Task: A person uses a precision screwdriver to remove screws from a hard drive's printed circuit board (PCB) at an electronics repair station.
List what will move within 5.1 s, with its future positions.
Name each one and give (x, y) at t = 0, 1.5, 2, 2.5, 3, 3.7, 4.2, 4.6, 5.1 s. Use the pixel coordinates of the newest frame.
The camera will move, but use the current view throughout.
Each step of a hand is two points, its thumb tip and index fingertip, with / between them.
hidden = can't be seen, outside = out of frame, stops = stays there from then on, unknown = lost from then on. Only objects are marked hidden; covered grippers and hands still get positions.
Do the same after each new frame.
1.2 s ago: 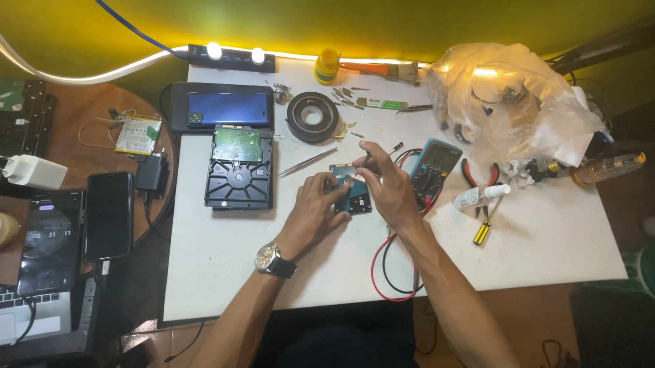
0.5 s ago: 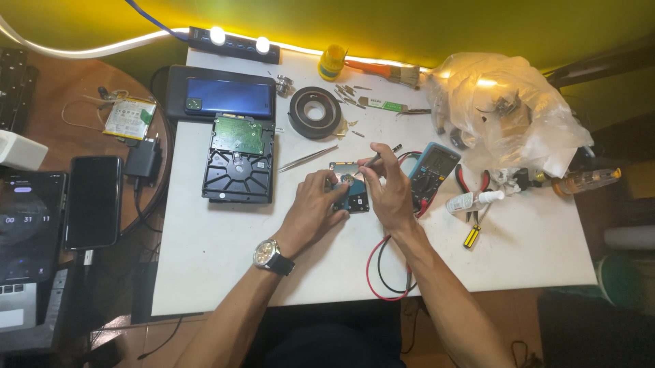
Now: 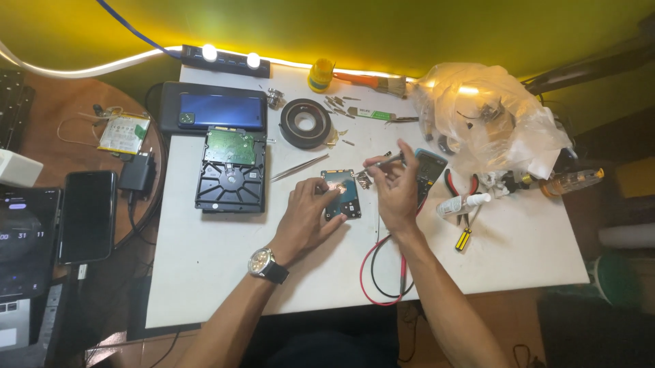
precision screwdriver: (384, 162) (371, 170) stops
left hand: (344, 217)/(337, 193) (341, 207)/(325, 174) (335, 175)/(333, 168) (338, 176)/(336, 172) (337, 173)/(337, 168) (330, 205)/(318, 183) (338, 227)/(327, 188) (322, 214)/(322, 181) (316, 189)/(317, 187)
right hand: (372, 169)/(399, 138) (359, 186)/(361, 181) (360, 179)/(359, 177) (363, 180)/(362, 178) (365, 179)/(366, 172) (357, 189)/(358, 181) (347, 189)/(351, 184) (346, 187)/(348, 181) (340, 188)/(343, 174)

